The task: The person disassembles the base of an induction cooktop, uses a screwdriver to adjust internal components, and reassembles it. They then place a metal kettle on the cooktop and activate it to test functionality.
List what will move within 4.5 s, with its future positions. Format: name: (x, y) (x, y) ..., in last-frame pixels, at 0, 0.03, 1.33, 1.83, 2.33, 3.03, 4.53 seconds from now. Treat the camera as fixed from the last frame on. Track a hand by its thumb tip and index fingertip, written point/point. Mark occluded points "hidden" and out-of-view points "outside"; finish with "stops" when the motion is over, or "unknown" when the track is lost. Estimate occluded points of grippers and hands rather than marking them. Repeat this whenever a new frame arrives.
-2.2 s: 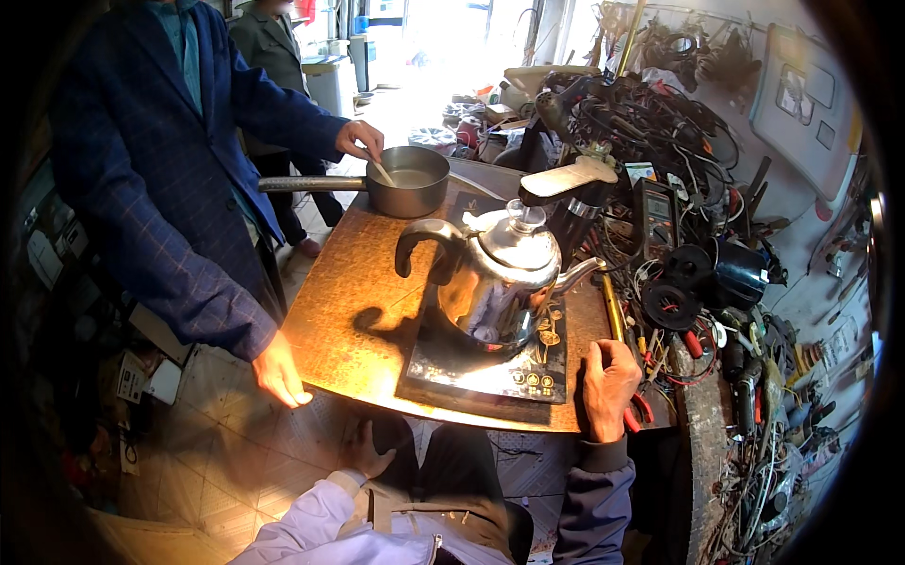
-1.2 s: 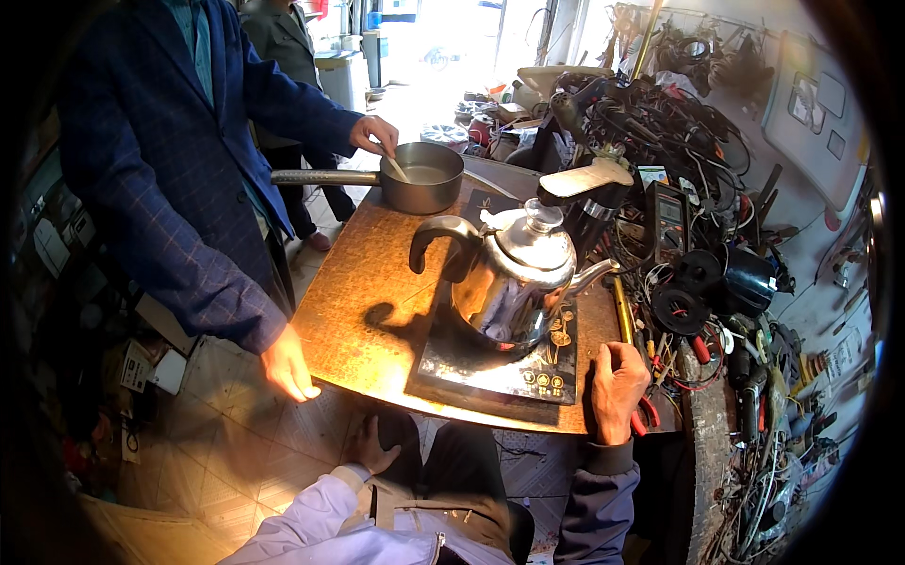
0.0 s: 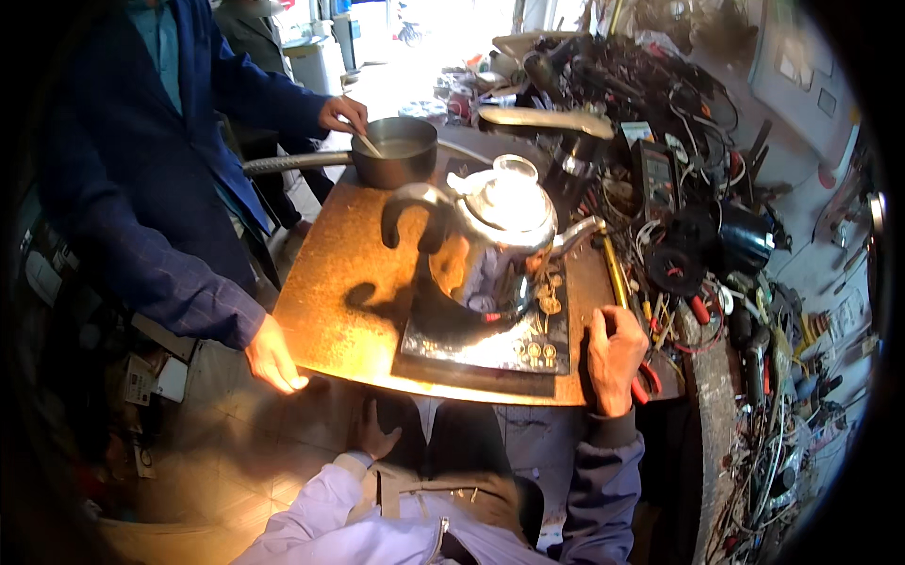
left hand: (399, 431)/(369, 397) (399, 430)/(369, 397) (396, 433)/(381, 417) (396, 436)/(390, 423) (398, 432)/(379, 416) (396, 432)/(382, 417) (401, 429)/(396, 417)
right hand: (598, 315)/(603, 314) (598, 315)/(604, 314) (593, 352)/(595, 349) stops

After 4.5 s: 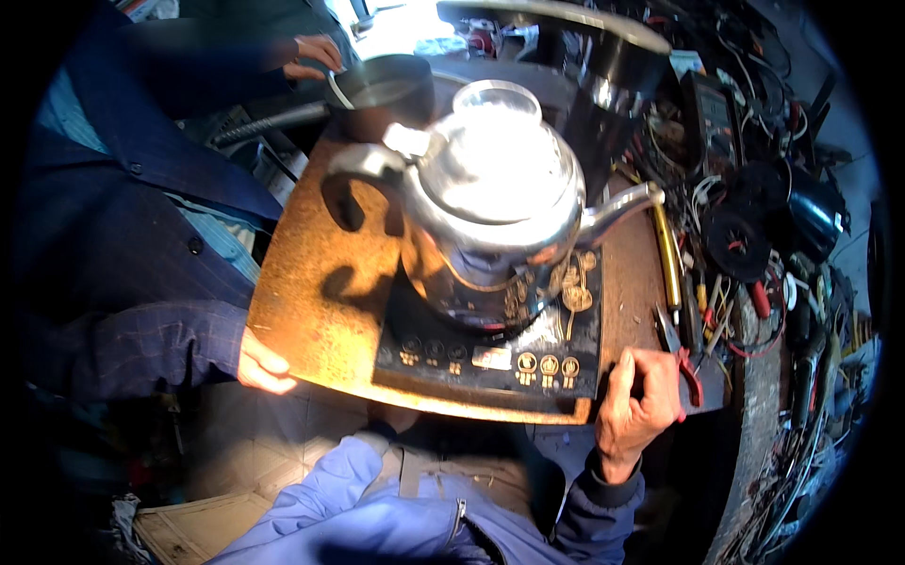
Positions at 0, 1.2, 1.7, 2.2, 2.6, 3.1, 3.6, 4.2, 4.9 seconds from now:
left hand: (423, 398)/(419, 384) (427, 399)/(389, 361) (426, 397)/(389, 362) (425, 399)/(389, 361) (423, 399)/(391, 365) (421, 395)/(401, 374) (418, 396)/(396, 373) (415, 411)/(404, 393) (438, 288)/(454, 219)

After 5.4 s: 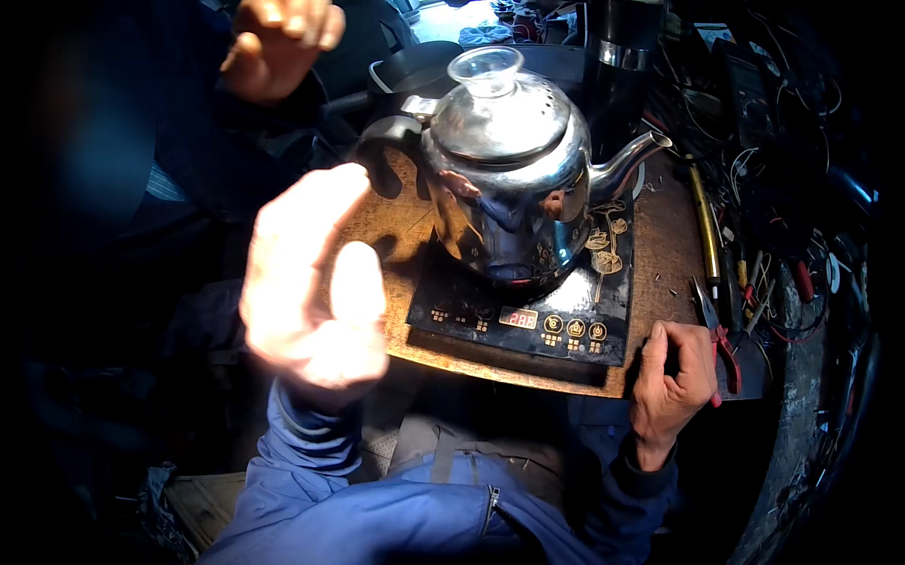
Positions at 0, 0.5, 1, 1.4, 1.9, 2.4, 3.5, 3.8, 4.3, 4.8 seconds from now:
left hand: (356, 248)/(349, 177) (473, 426)/(469, 423) (475, 397)/(465, 365) (477, 396)/(468, 361) (473, 397)/(462, 364) (469, 397)/(458, 369) stops

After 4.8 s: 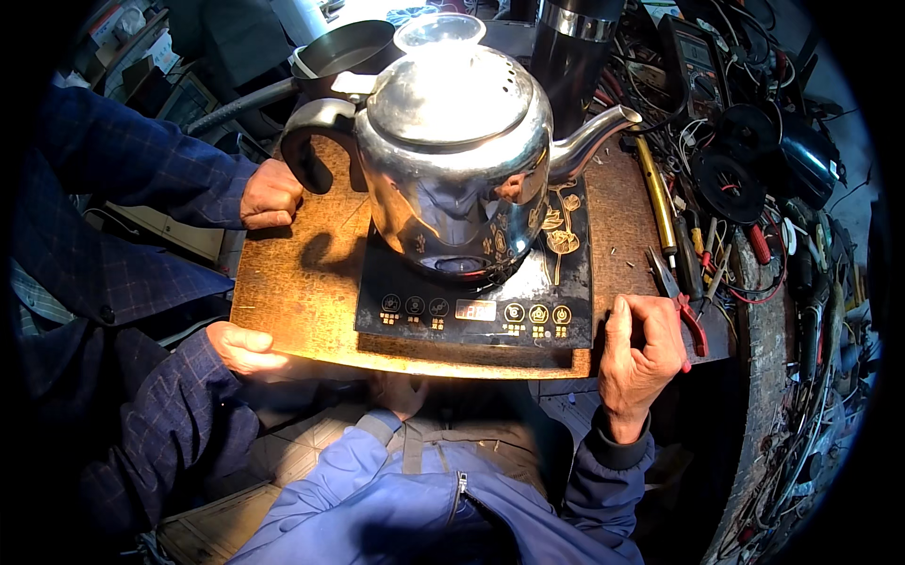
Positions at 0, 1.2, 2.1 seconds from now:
left hand: (425, 388)/(409, 361) (428, 384)/(418, 361) (256, 331)/(278, 357)
right hand: (618, 302)/(622, 302) (618, 307)/(622, 306) (452, 390)/(517, 319)

